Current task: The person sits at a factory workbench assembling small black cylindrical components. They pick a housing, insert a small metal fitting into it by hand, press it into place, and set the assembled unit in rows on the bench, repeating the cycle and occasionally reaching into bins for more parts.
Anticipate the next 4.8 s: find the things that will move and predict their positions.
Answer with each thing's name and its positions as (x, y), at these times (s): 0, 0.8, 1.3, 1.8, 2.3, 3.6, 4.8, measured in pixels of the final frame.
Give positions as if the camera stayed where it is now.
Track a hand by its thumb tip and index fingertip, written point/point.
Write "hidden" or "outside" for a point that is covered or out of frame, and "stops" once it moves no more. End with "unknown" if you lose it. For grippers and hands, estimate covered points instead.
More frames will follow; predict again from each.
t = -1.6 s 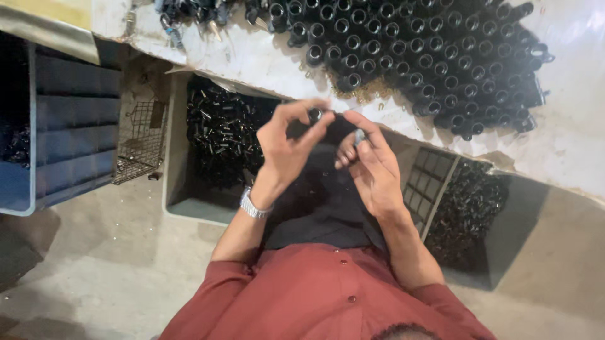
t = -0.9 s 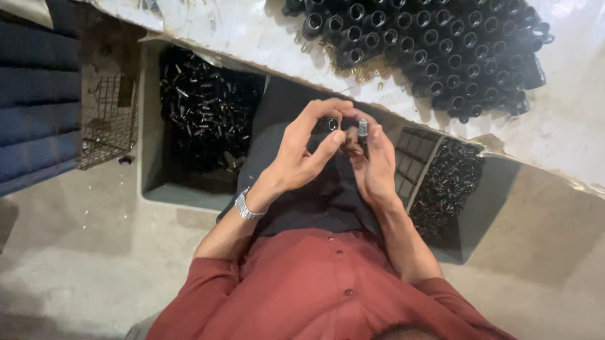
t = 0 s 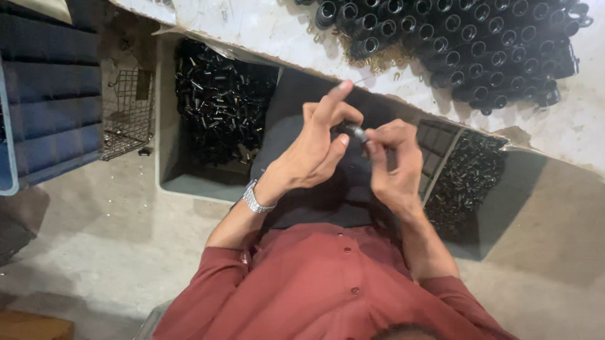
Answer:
grey metal lock core with key: hidden hidden outside (267, 50) (364, 122) hidden hidden
left hand: (342, 140)/(350, 89) (224, 112)/(232, 90) (246, 5)/outside (294, 50)/(287, 32) (355, 139)/(358, 120) (344, 136)/(357, 114) (245, 34)/(226, 5)
right hand: (374, 139)/(377, 133) (372, 114)/(393, 76) (418, 118)/(418, 109) (378, 109)/(384, 99) (373, 125)/(383, 120) (356, 142)/(368, 130) (393, 99)/(395, 89)

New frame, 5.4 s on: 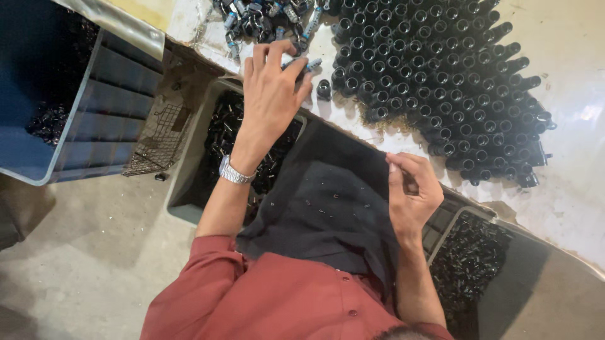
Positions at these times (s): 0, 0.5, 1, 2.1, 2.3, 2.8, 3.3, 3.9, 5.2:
grey metal lock core with key: (306, 66) (348, 147) (367, 173) (383, 174) (367, 183) hidden hidden hidden hidden
black cylindrical housing: (324, 90) (324, 90) (324, 90) (366, 161) (358, 169) (296, 168) hidden hidden hidden
grey metal lock core with key: hidden (289, 72) (289, 72) (289, 72) (289, 72) (289, 72) (299, 82) (369, 171) (366, 183)
left hand: (307, 77)/(304, 63) (339, 144)/(345, 136) (359, 185)/(362, 171) (354, 176)/(362, 136) (353, 182)/(369, 146) (280, 165)/(301, 148) (302, 90)/(296, 76) (357, 177)/(365, 170) (351, 177)/(356, 153)
right hand: (395, 164)/(395, 158) (383, 168)/(391, 166) (375, 177)/(384, 168) (383, 187)/(384, 170) (375, 191)/(374, 185) (370, 175)/(379, 165) (408, 171)/(409, 166) (379, 173)/(388, 171) (373, 194)/(375, 183)

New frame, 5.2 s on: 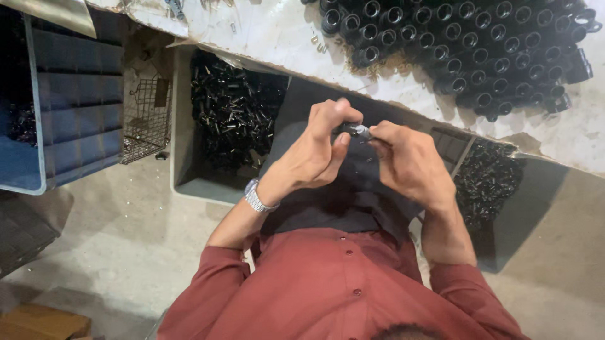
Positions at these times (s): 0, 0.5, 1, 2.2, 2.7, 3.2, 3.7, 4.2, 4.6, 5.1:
grey metal lock core with key: hidden hidden hidden (347, 92) (354, 105) (396, 122) (389, 110) hidden hidden hidden
black cylindrical housing: hidden hidden hidden hidden hidden (311, 8) (344, 107) hidden hidden hidden
left hand: (343, 132)/(343, 104) (347, 138)/(355, 97) (255, 115)/(256, 93) (333, 94)/(343, 85) (344, 118)/(348, 105) (311, 32)/(306, 13) (356, 107)/(333, 105) (348, 136)/(359, 125) (256, 92)/(268, 82) outside
right hand: (371, 145)/(373, 132) (364, 134)/(373, 124) (369, 110)/(379, 85) (368, 103)/(370, 95) (365, 111)/(370, 101) (401, 126)/(398, 114) (398, 125)/(398, 111) (362, 134)/(377, 125) (371, 117)/(378, 97) (410, 100)/(411, 90)

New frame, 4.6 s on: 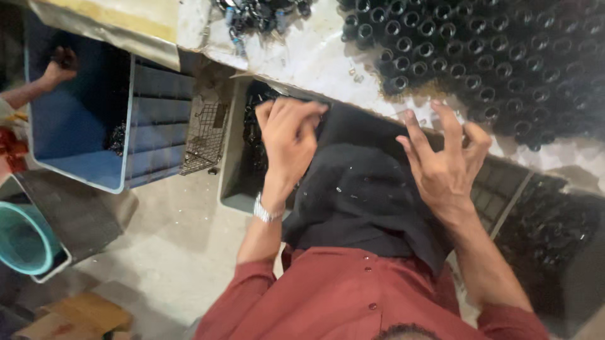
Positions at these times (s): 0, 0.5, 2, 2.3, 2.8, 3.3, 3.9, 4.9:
grey metal lock core with key: hidden outside (411, 124) (419, 126) (426, 137) (464, 148) (431, 140) (428, 145)
black cylindrical housing: hidden hidden hidden hidden hidden hidden (352, 44) (387, 143)
left hand: (300, 116)/(310, 107) outside (388, 136)/(398, 126) (395, 139)/(408, 128) (407, 147)/(417, 142) (380, 84)/(369, 69) (366, 44)/(348, 33) (397, 156)/(389, 129)
right hand: (405, 141)/(412, 123) (445, 126)/(445, 116) (427, 123)/(434, 118) (434, 126)/(441, 121) (440, 128)/(431, 117) (486, 144)/(459, 137) (432, 153)/(441, 111) (440, 153)/(439, 146)

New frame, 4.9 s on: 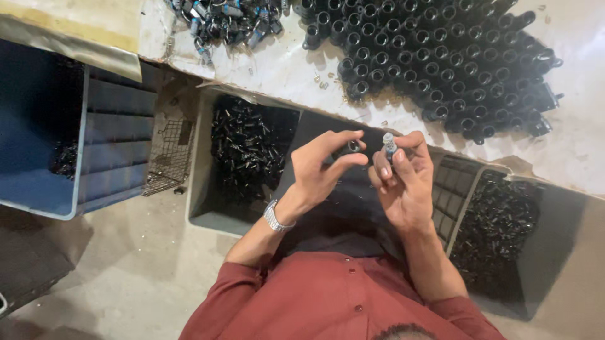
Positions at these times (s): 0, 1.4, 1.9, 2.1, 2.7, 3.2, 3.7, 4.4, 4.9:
grey metal lock core with key: hidden (239, 28) (325, 106) (358, 136) (369, 158) (393, 165) (384, 143) (343, 169) hidden
black cylindrical housing: (311, 42) (311, 42) (311, 42) (311, 42) (311, 42) (311, 42) (350, 135) (326, 163) hidden
left hand: (363, 158)/(354, 132) (246, 39)/(235, 21) (312, 112)/(313, 91) (346, 142)/(351, 125) (353, 165)/(354, 157) (321, 65)/(310, 50) (349, 130)/(351, 111) (325, 167)/(320, 125) (276, 53)/(268, 39)
right hand: (400, 152)/(399, 146) (406, 148)/(403, 143) (375, 144)/(379, 137) (369, 141)/(374, 137) (370, 159)/(369, 141) (402, 163)/(392, 153) (389, 156)/(392, 144) (353, 172)/(354, 157) (365, 132)/(372, 123)

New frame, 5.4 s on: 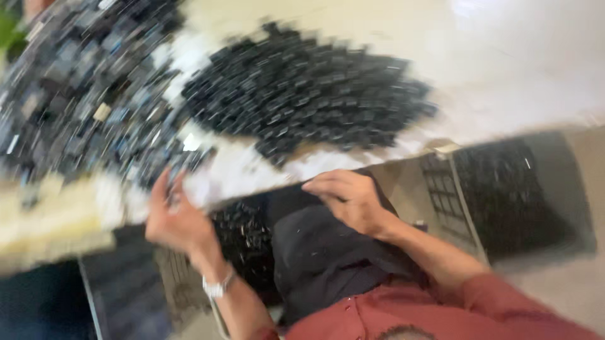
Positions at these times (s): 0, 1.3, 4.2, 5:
grey metal lock core with key: (173, 195) (315, 195) hidden hidden
left hand: (173, 180)/(165, 173) (305, 207)/(303, 203) unknown
right hand: (319, 193)/(312, 187) (322, 192)/(314, 174) outside outside

